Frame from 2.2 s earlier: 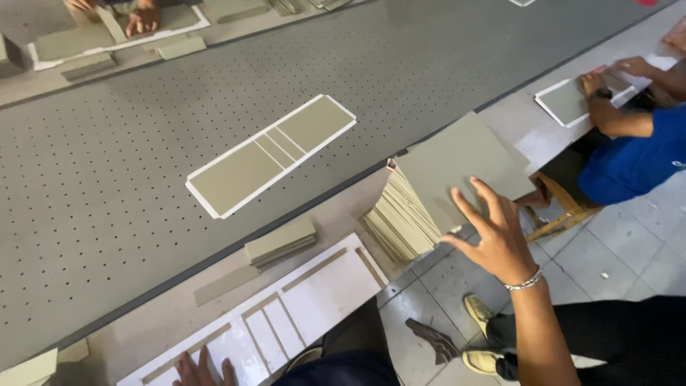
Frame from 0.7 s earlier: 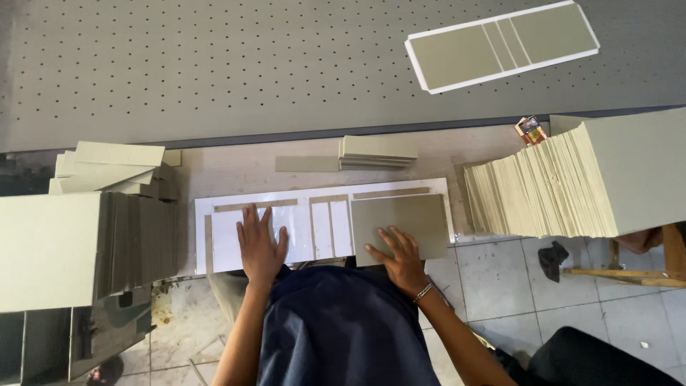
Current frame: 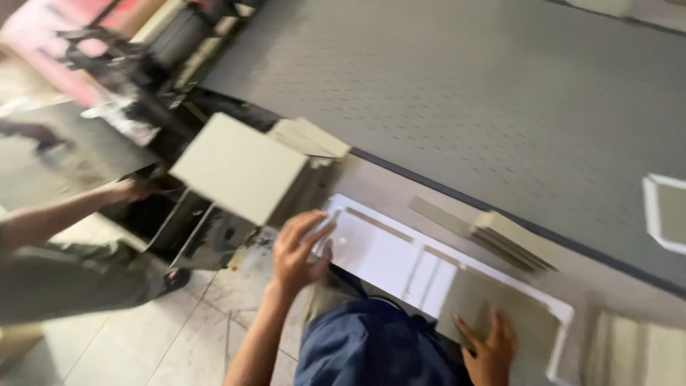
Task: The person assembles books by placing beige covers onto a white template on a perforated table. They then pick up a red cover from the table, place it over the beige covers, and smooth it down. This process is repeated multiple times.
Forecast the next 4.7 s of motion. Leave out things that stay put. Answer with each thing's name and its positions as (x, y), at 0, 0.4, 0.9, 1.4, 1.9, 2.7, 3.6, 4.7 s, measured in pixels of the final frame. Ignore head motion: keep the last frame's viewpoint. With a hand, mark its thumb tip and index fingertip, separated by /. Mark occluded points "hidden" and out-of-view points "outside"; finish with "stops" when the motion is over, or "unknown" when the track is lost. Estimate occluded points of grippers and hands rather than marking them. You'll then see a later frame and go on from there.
large beige cover board: (498, 322) (490, 307) (495, 314) (496, 322) (491, 320) (497, 319) stops
large beige cover board: (238, 168) (247, 168) (367, 239) (362, 254) (364, 251) stops
narrow beige spine strip: (439, 217) (439, 217) (439, 217) (439, 217) (439, 217) (445, 218) (421, 277) (419, 280)
narrow beige spine strip: (520, 238) (520, 238) (520, 238) (520, 238) (520, 238) (517, 233) (437, 293) (436, 290)
left hand: (327, 234)/(332, 222) (235, 221)/(247, 192) (351, 286)/(373, 278) (363, 290)/(380, 281) (358, 286)/(384, 280) (424, 217)/(433, 202) (418, 295)/(426, 273) (421, 289)/(427, 270)
right hand: (463, 346)/(458, 315) (456, 337)/(462, 313) (462, 336)/(460, 315) (462, 342)/(453, 312) (458, 344)/(453, 313) (521, 253)/(528, 231) (430, 308)/(443, 292) (430, 300)/(440, 279)

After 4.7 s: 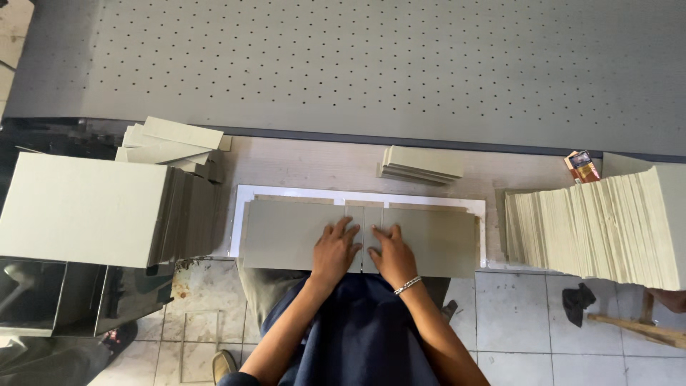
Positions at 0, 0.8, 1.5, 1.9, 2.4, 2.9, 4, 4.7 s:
bunch of beige spine strips: (423, 162) (423, 162) (423, 162) (418, 159) (320, 158) (341, 159) stops
narrow beige cardboard strip: hidden hidden hidden hidden (416, 167) (417, 169) (381, 153) (409, 167)
left hand: (359, 247)/(358, 227) (356, 246)/(356, 220) (403, 155)/(386, 153) (392, 150)/(380, 148) (296, 149)/(286, 151) (320, 152)/(306, 154) (325, 162)/(313, 140) (336, 174)/(339, 155)
right hand: (370, 252)/(372, 229) (375, 251)/(381, 223) (451, 164)/(452, 176) (442, 159)/(447, 166) (345, 155)/(352, 158) (437, 165)/(455, 162) (403, 172)/(402, 153) (424, 185)/(426, 165)

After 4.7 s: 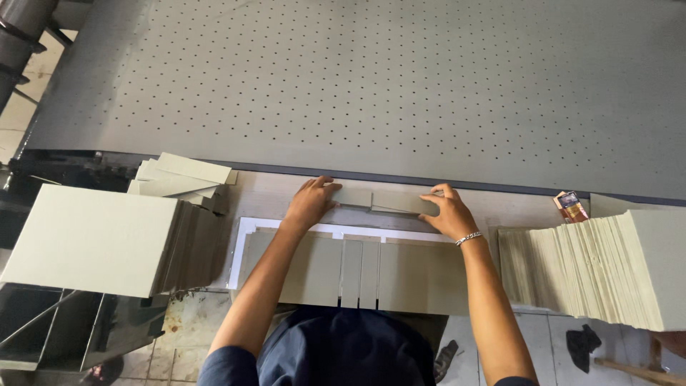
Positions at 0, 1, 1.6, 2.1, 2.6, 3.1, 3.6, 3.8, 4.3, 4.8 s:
narrow beige cardboard strip: (405, 202) (406, 202) (399, 202) (375, 191) (375, 191) (464, 175) (338, 193) (310, 188) (241, 175) (172, 163)
left hand: (335, 206)/(338, 189) (330, 205)/(334, 187) (336, 204)/(340, 188) (362, 201)/(368, 181) (365, 200)/(370, 170) (311, 207)/(303, 186) (352, 208)/(366, 187) (266, 165)/(275, 152) (183, 170)/(198, 145) (360, 287)/(356, 254)
right hand: (420, 219)/(422, 200) (420, 213)/(420, 194) (395, 216)/(401, 186) (380, 214)/(385, 190) (379, 209)/(388, 192) (469, 198)/(480, 181) (358, 216)/(364, 191) (356, 217)/(372, 180) (421, 221)/(436, 205) (360, 281)/(364, 253)

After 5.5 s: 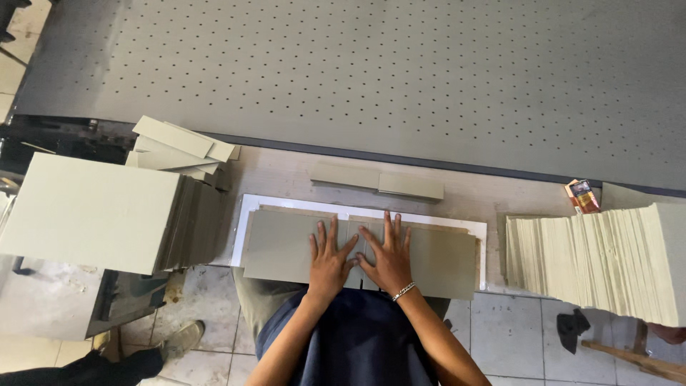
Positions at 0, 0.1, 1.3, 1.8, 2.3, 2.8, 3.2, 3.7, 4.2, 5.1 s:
left hand: (356, 262)/(357, 236) (356, 262)/(357, 237) (335, 259)/(327, 232) (337, 250)/(324, 224) (335, 247)/(322, 217) (326, 244)/(318, 230) (326, 243)/(318, 230) (326, 243)/(317, 229) (359, 250)/(357, 234) (335, 245)/(322, 224)
right hand: (358, 255)/(359, 228) (363, 250)/(368, 225) (389, 262)/(402, 236) (400, 251)/(414, 235) (395, 250)/(410, 223) (396, 250)/(407, 240) (397, 250)/(404, 239) (395, 250)/(406, 241) (378, 252)/(379, 236) (391, 251)/(406, 223)

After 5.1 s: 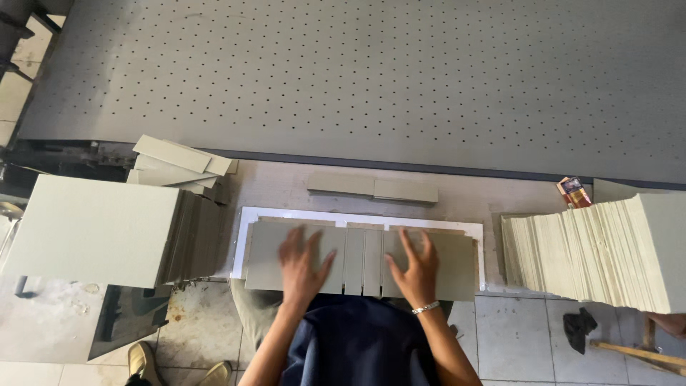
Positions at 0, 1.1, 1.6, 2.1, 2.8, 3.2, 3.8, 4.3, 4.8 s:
left hand: (334, 253)/(320, 232) (328, 265)/(313, 233) (328, 261)/(315, 237) (324, 256)/(313, 240) stops
right hand: (389, 256)/(402, 228) (396, 263)/(411, 235) (395, 261)/(411, 235) (393, 254)/(404, 243) stops

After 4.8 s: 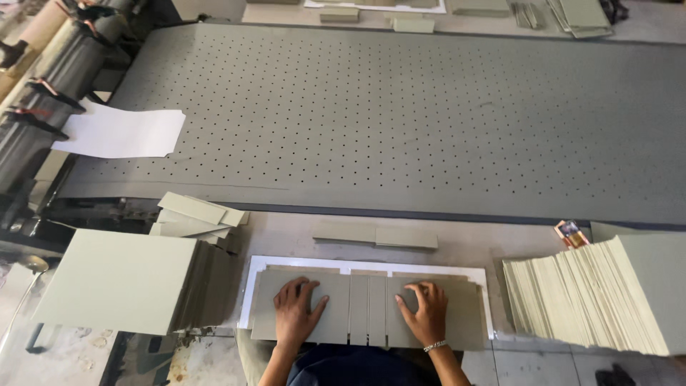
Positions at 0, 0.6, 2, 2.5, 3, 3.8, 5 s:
red cover sheet with white back: (118, 132) (118, 132) (118, 132) (81, 119) (159, 213) (462, 198) (416, 288)
left hand: (325, 298)/(316, 285) (325, 295)/(316, 283) (314, 279)/(297, 271) (313, 278)/(295, 271) (308, 241)/(281, 207) (292, 252)/(262, 226) (247, 294)/(258, 275)
right hand: (398, 297)/(406, 289) (399, 296)/(406, 289) (271, 184)/(264, 158) (290, 169)/(275, 162) (362, 220)/(350, 223) unknown

